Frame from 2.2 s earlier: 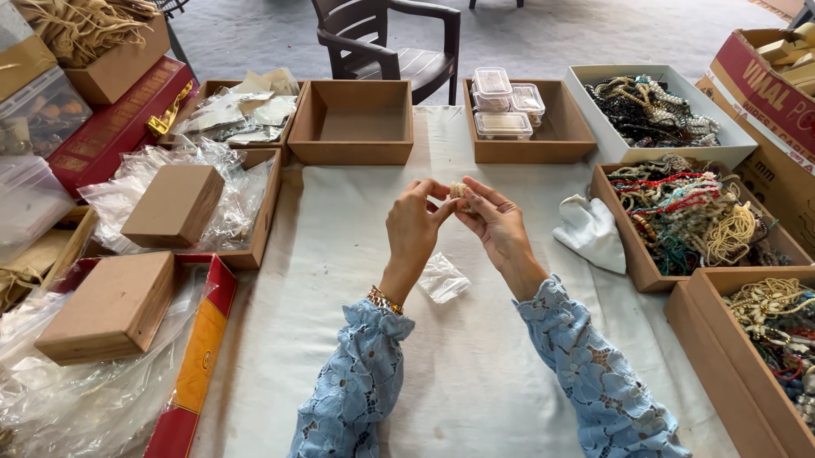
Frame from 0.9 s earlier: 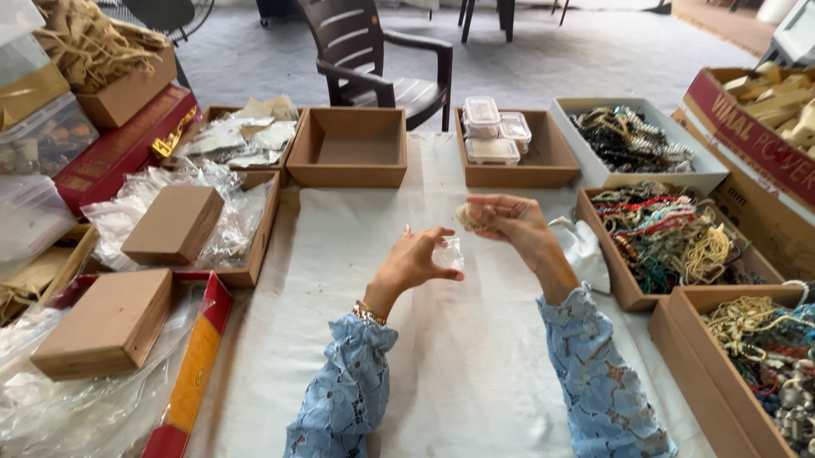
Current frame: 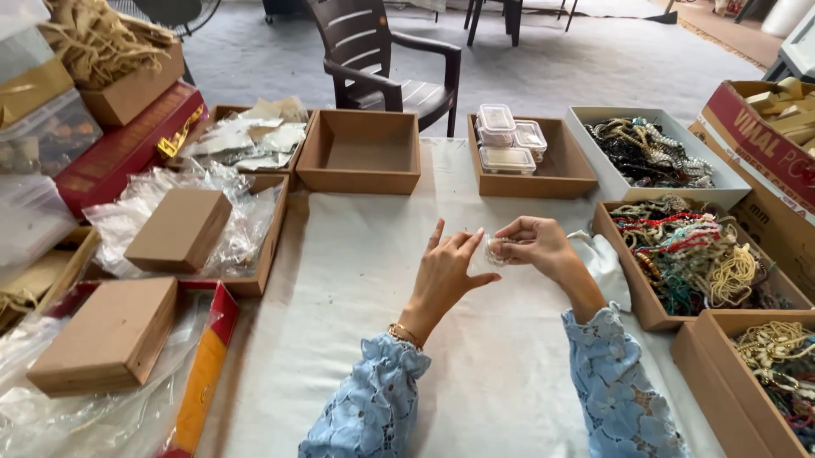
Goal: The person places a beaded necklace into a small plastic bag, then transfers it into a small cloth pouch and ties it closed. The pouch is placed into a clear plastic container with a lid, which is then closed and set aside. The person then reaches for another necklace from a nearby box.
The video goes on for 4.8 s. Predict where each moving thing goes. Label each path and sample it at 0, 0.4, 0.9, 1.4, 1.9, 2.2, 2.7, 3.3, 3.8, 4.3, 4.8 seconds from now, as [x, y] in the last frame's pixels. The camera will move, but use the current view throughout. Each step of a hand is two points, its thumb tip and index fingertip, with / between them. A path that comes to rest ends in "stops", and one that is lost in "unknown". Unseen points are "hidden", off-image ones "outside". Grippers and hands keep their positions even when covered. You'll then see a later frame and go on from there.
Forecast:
cream beaded necklace: [498, 252] [497, 248] [494, 243] [495, 242] [493, 247] [479, 241] [495, 242] [490, 235] [484, 244] [496, 244] [480, 236]
small clear plastic bag: [494, 251] [494, 247] [492, 241] [495, 240] [493, 244] [479, 238] [493, 239] [489, 230] [483, 237] [496, 239] [482, 231]
left hand: [499, 275]/[480, 227] [503, 271]/[481, 227] [506, 261]/[481, 220] [512, 258]/[489, 219] [514, 255]/[487, 220] [505, 242]/[481, 211] [482, 229]/[478, 211] [470, 216]/[475, 210] [470, 218]/[474, 211] [486, 251]/[482, 238] [474, 223]/[476, 221]
right hand: [498, 245]/[499, 236] [496, 243]/[496, 234] [503, 242]/[496, 227] [508, 233]/[503, 225] [512, 233]/[509, 220] [499, 234]/[492, 220] [506, 240]/[497, 221] [493, 235]/[493, 213] [496, 236]/[491, 223] [507, 231]/[502, 220] [497, 237]/[498, 213]

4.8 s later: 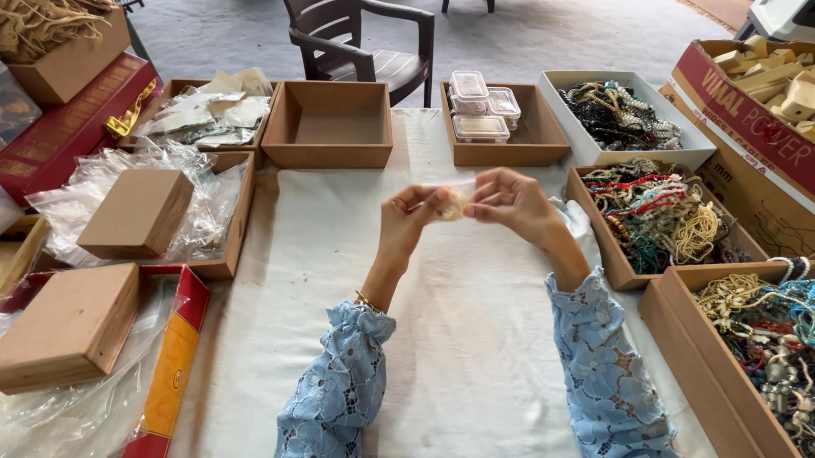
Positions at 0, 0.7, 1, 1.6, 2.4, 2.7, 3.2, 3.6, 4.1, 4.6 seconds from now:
cream beaded necklace: [451, 207] [439, 230] [451, 226] [456, 222] [442, 230] [450, 235] [443, 252] [437, 250] stops
small clear plastic bag: [453, 202] [440, 219] [451, 211] [455, 215] [440, 225] [448, 228] [441, 245] stops
white cloth: [577, 228] [577, 228] [577, 228] [577, 228] [577, 228] [577, 228] [577, 228] [577, 228] [562, 221] [517, 268]
left hand: [446, 195]/[448, 193] [458, 204]/[448, 200] [459, 205]/[450, 188] [453, 207]/[443, 183] [427, 216]/[426, 213] [435, 217]/[433, 206] [439, 235]/[428, 219] [432, 215]/[422, 200] [454, 177]/[449, 168] [492, 217]/[482, 194]
right hand: [469, 208]/[470, 183] [458, 234]/[457, 223] [466, 219]/[461, 211] [467, 202]/[462, 199] [450, 212]/[445, 205] [458, 219]/[454, 210] [456, 233]/[453, 230] [481, 210]/[487, 189] [554, 246]/[552, 228] [518, 256]/[503, 248]

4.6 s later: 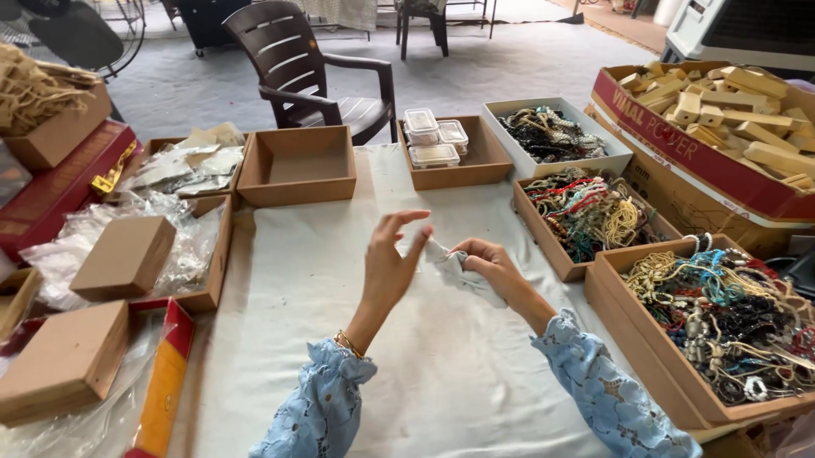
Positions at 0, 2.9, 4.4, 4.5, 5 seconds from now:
white cloth: [463, 272] hidden [484, 259] stops
beige drawstring pouch: hidden [132, 294] [400, 248] stops
left hand: [429, 229]/[419, 212] [70, 280]/[75, 284] [403, 229]/[412, 212] [399, 215]/[412, 209] [390, 217]/[421, 231]
right hand: [465, 263]/[452, 257] [435, 267]/[441, 222] [420, 228]/[403, 216] [419, 230]/[400, 216] [410, 231]/[398, 229]

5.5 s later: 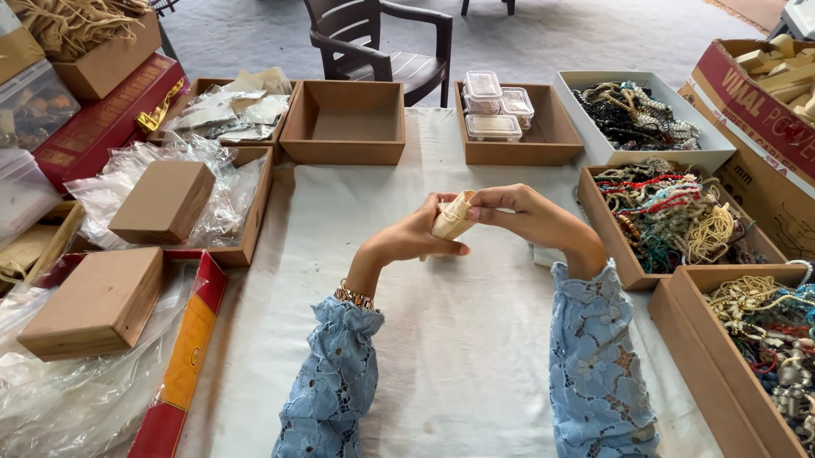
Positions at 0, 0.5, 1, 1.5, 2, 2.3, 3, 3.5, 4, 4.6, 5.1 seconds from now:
beige drawstring pouch: [452, 218] [460, 214] [465, 188] [421, 175] [454, 199] [462, 203] [453, 200] [457, 196] [401, 174] [418, 184] [425, 191]
left hand: [470, 255]/[459, 198] [478, 257]/[457, 176] [469, 228]/[456, 199] [467, 214]/[476, 156] [470, 210]/[458, 166] [467, 213]/[462, 179] [471, 210]/[444, 175] [474, 212]/[450, 159] [428, 181]/[392, 154] [444, 197]/[411, 163] [447, 209]/[419, 168]
right hand: [472, 216]/[459, 211] [468, 221]/[463, 207] [484, 182]/[475, 184] [530, 146]/[448, 166] [504, 168]/[454, 188] [473, 189]/[468, 187] [448, 232]/[451, 205] [463, 193]/[463, 193] [460, 221]/[458, 209] [454, 256]/[458, 241] [449, 258]/[458, 237]

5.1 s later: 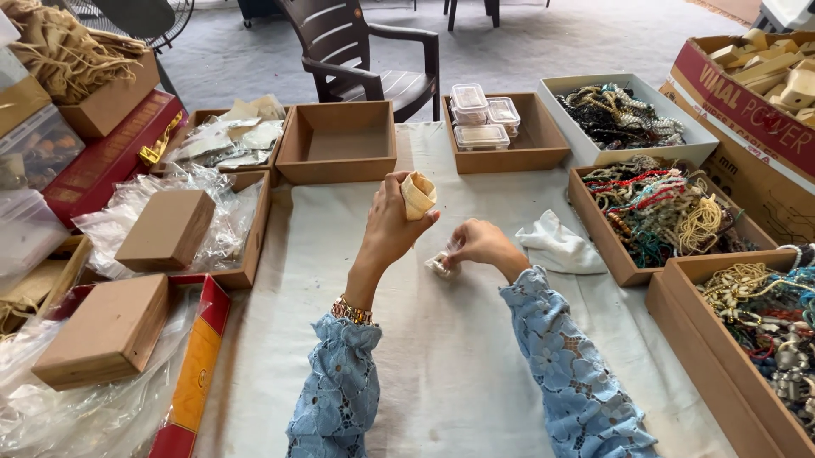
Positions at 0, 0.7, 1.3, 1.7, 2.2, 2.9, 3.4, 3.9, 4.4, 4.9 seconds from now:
cream beaded necklace: [442, 266] [470, 197] [462, 212] [461, 212] [453, 213] hidden hidden hidden hidden hidden
small clear plastic bag: [442, 263] [471, 191] [466, 205] [464, 205] [458, 205] [450, 209] hidden hidden hidden hidden
beige drawstring pouch: [416, 197] [428, 211] [445, 223] [447, 224] [448, 227] stops
left hand: [438, 214]/[409, 176] [441, 234]/[419, 187] [442, 245]/[439, 197] [443, 248]/[439, 198] [449, 248]/[439, 198] [450, 250]/[440, 198] [452, 253]/[441, 202] [448, 242]/[433, 196] [454, 238]/[437, 198] [444, 214]/[445, 192]
right hand: [445, 262]/[453, 240] [475, 182]/[475, 170] [462, 199]/[464, 189] [461, 199]/[461, 190] [447, 213]/[448, 199] [448, 217]/[450, 186] [440, 224]/[442, 197] [438, 210]/[443, 202] [441, 214]/[443, 222] [458, 207]/[458, 203]

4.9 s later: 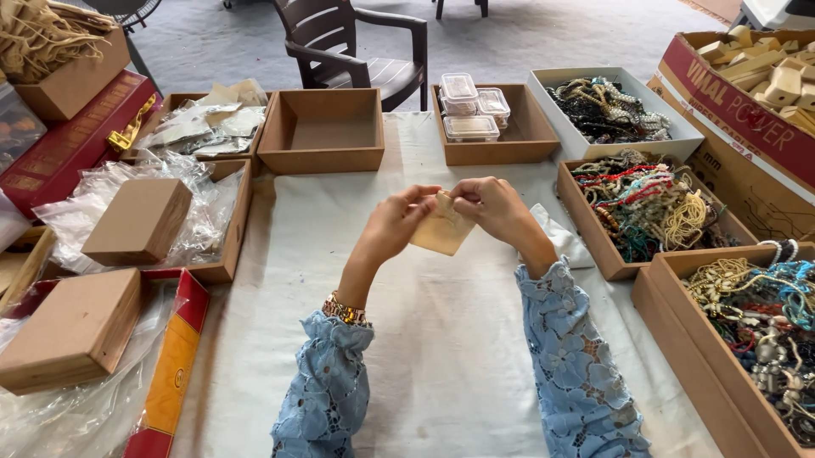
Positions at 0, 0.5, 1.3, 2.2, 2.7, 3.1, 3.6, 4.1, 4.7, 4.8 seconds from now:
beige drawstring pouch: [442, 226] [437, 226] [436, 224] [428, 217] [440, 218] [435, 215] [439, 221] [431, 203] [445, 202] [443, 203]
left hand: [440, 209]/[440, 187] [433, 192]/[427, 194] [434, 194]/[429, 190] [432, 188]/[428, 186] [446, 214]/[442, 204] [441, 208]/[437, 197] [443, 207]/[441, 200] [427, 185]/[429, 180] [447, 203]/[437, 186] [442, 196]/[438, 188]
right hand: [453, 201]/[454, 197] [444, 208]/[440, 199] [440, 209]/[445, 198] [431, 216]/[429, 203] [442, 201]/[445, 191] [439, 199]/[438, 190] [443, 196]/[451, 196] [441, 188]/[450, 174] [452, 179]/[457, 172] [452, 178]/[457, 171]

